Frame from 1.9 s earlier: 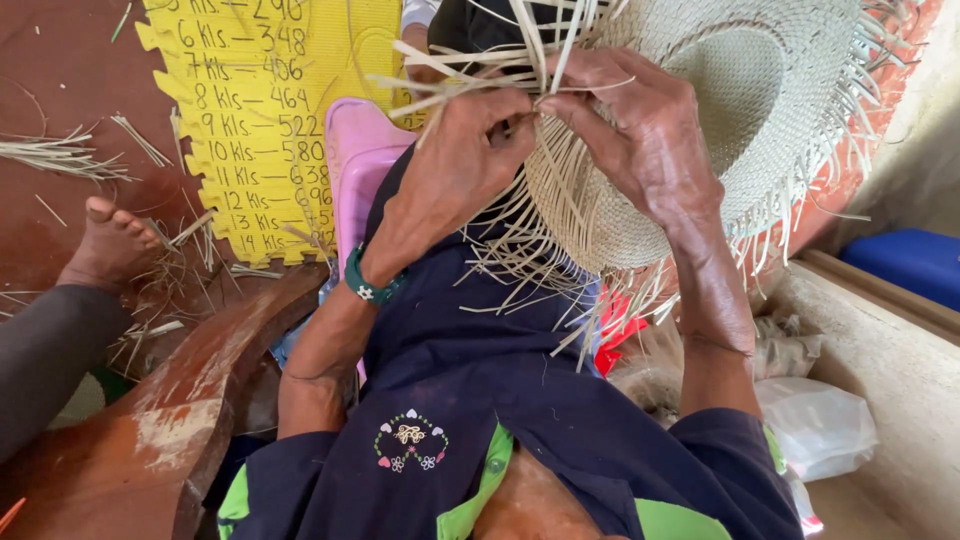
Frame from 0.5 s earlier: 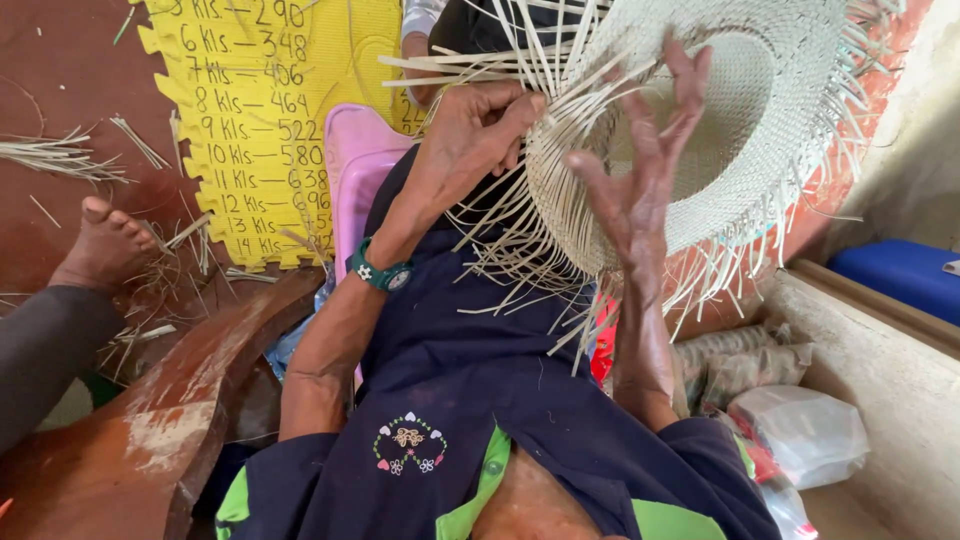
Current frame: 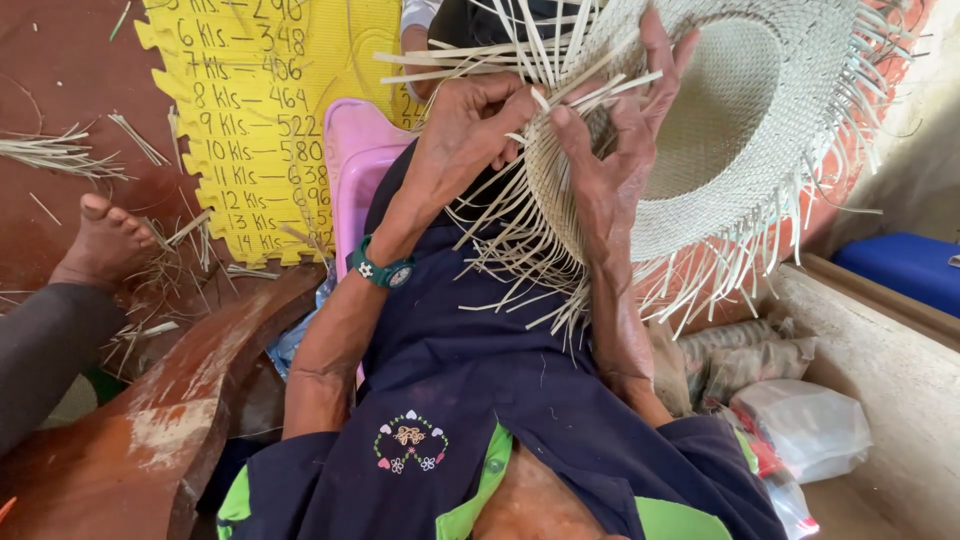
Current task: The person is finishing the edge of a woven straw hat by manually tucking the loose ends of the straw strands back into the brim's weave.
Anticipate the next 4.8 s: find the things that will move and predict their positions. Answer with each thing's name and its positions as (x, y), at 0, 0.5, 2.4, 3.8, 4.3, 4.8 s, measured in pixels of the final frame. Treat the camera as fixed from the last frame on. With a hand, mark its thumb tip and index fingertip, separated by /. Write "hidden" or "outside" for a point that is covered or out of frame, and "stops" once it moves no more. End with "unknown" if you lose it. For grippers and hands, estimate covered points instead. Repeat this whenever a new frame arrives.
left hand: (542, 93)/(512, 133) (545, 94)/(519, 137) (542, 99)/(509, 141) (538, 96)/(520, 136) (544, 108)/(517, 148) (543, 119)/(550, 118)
right hand: (557, 104)/(574, 89) (598, 115)/(654, 86) (810, 132)/(933, 124) (550, 105)/(559, 110) (649, 111)/(663, 88) (559, 105)/(558, 78)

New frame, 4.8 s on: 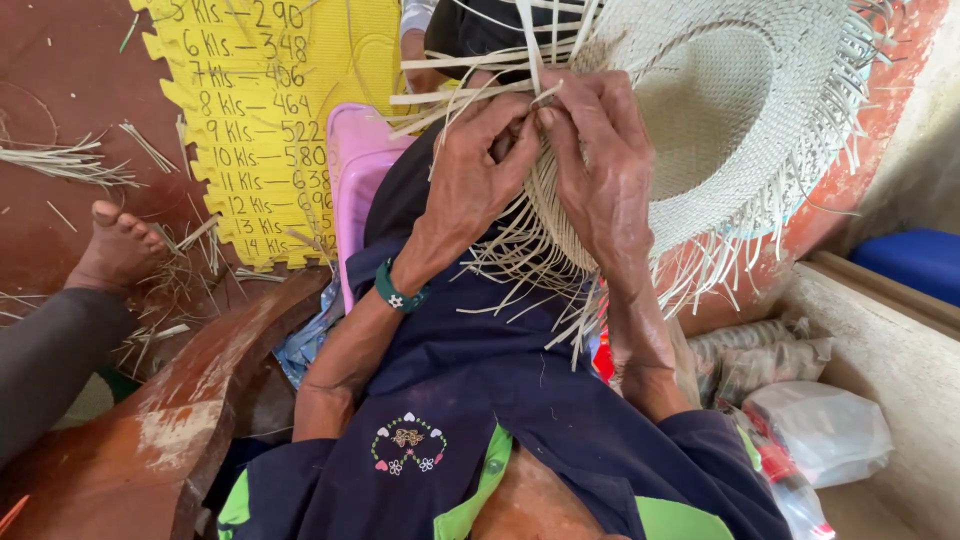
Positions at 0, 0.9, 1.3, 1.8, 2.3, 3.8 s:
woven straw hat: (699, 108) (707, 108) (709, 109) (748, 50) (761, 23) (706, 52)
left hand: (534, 122)/(542, 120) (531, 122)/(538, 113) (535, 142)/(547, 126) (474, 76)/(483, 82) (471, 71)/(475, 80) (468, 114)/(463, 98)
right hand: (550, 107)/(547, 80) (552, 105)/(548, 74) (542, 130)/(549, 89) (511, 63)/(490, 40) (517, 115)/(499, 95) (474, 120)/(462, 104)

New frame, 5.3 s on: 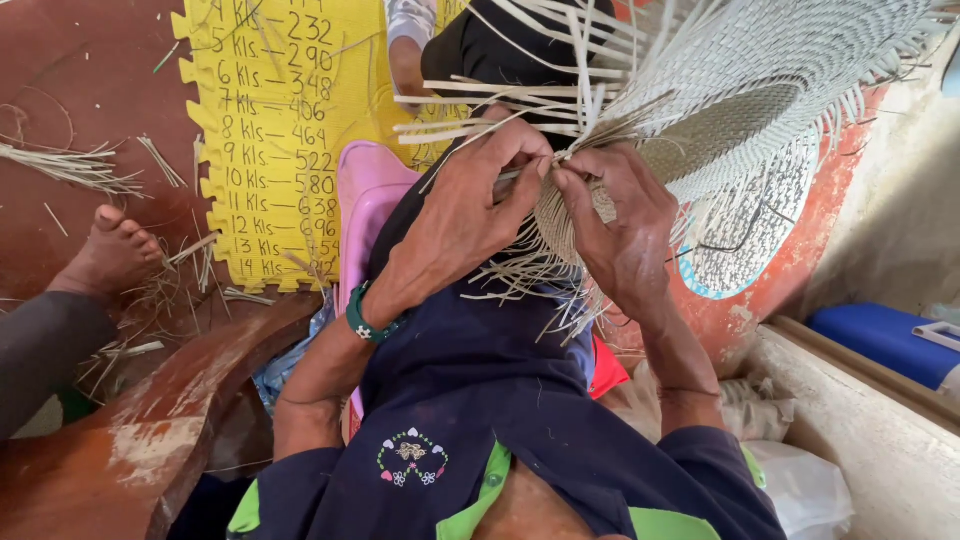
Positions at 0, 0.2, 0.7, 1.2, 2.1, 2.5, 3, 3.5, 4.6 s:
woven straw hat: (713, 120) (714, 122) (715, 110) (692, 99) (708, 108) (698, 108) (695, 110) (695, 115) (686, 116)
left hand: (537, 165)/(550, 159) (541, 162)/(554, 161) (543, 167)/(560, 164) (533, 150)/(525, 168) (521, 147)/(538, 147) (517, 158)/(537, 137) (521, 144)/(545, 133) (509, 157)/(519, 147) (526, 156)/(528, 159)
right hand: (558, 165)/(563, 167) (563, 162)/(566, 167) (567, 150)/(581, 151) (648, 162)/(678, 127) (542, 172)/(533, 175) (542, 161)/(533, 149) (539, 160)/(532, 162) (526, 145)/(532, 127) (590, 185)/(592, 163)

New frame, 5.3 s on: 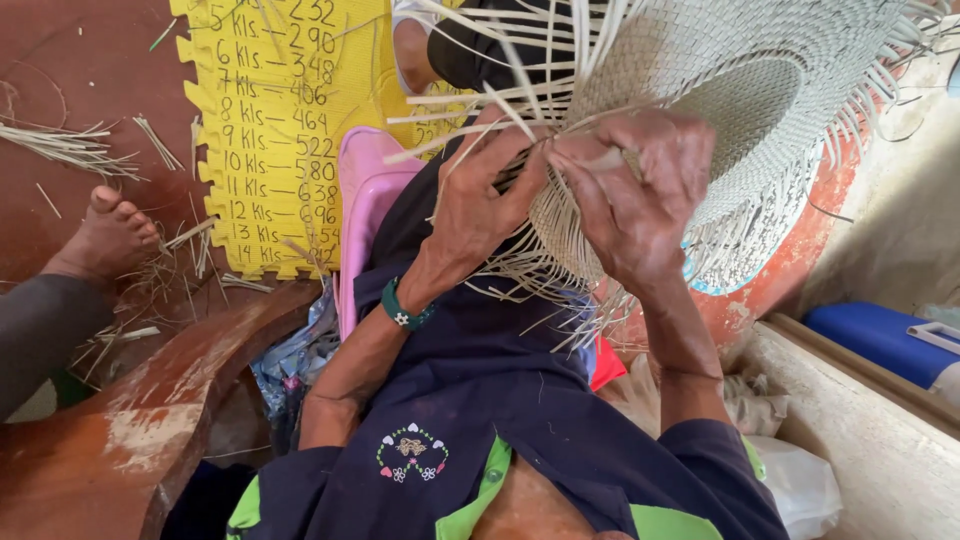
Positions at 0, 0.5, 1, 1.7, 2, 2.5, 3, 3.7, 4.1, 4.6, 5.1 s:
woven straw hat: (717, 105) (719, 112) (716, 113) (712, 118) stops
left hand: (541, 150)/(550, 142) (550, 137)/(550, 106) (547, 146)/(552, 138) (558, 144)/(556, 142) (560, 143)/(547, 160) (527, 153)/(532, 164) (521, 158)/(525, 167) (530, 147)/(523, 162) (519, 161)/(521, 160) (539, 145)/(529, 161) (535, 145)/(526, 161)
right hand: (556, 144)/(564, 140) (578, 177)/(560, 161) (569, 155)/(551, 115) (563, 191)/(547, 194) (538, 206)/(538, 197) (536, 183)/(550, 176) (555, 160)/(557, 163) (559, 142)/(558, 150) (558, 139)/(557, 144) (556, 132)/(558, 136) (582, 161)/(577, 142)

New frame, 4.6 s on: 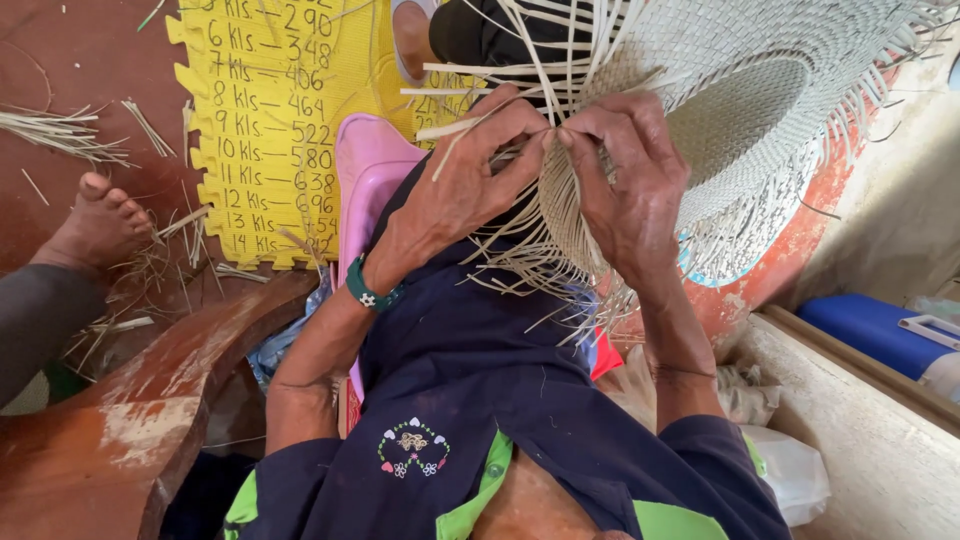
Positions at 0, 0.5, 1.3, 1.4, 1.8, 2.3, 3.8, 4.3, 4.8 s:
left hand: (549, 135)/(538, 152) (544, 135)/(535, 151) (547, 134)/(552, 145) (537, 128)/(547, 145) (547, 135)/(563, 126) (533, 135)/(545, 120) (547, 114)/(535, 139) (545, 122)/(521, 141) (545, 116)/(509, 134)
right hand: (566, 122)/(569, 126) (590, 152)/(586, 133) (568, 138)/(563, 117) (553, 132)/(556, 121) (565, 110)/(551, 113) (552, 116)/(559, 104) (567, 136)/(561, 143) (550, 142)/(548, 104) (538, 183)/(523, 186)

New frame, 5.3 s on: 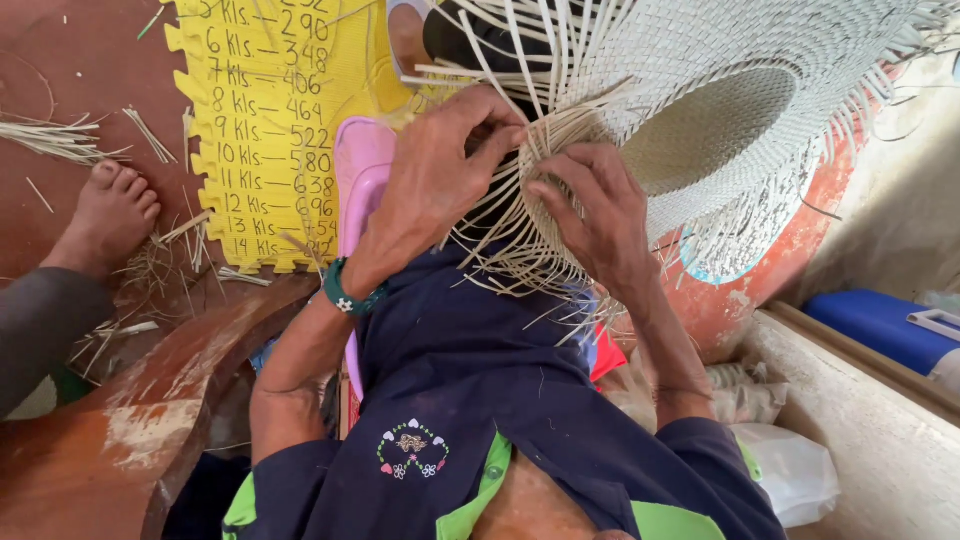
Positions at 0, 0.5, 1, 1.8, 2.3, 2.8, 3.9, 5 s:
left hand: (526, 129)/(511, 139) (513, 136)/(515, 144) (520, 145)/(523, 147) (534, 151)/(542, 148) (535, 138)/(517, 165) (529, 145)/(531, 138) (518, 134)/(524, 146) (513, 132)/(520, 113)
right hand: (533, 185)/(540, 171) (535, 157)/(544, 167) (547, 145)/(548, 153) (566, 132)/(567, 141) (703, 120)/(743, 100) (547, 127)/(553, 111) (534, 143)/(544, 128) (549, 121)/(571, 147)

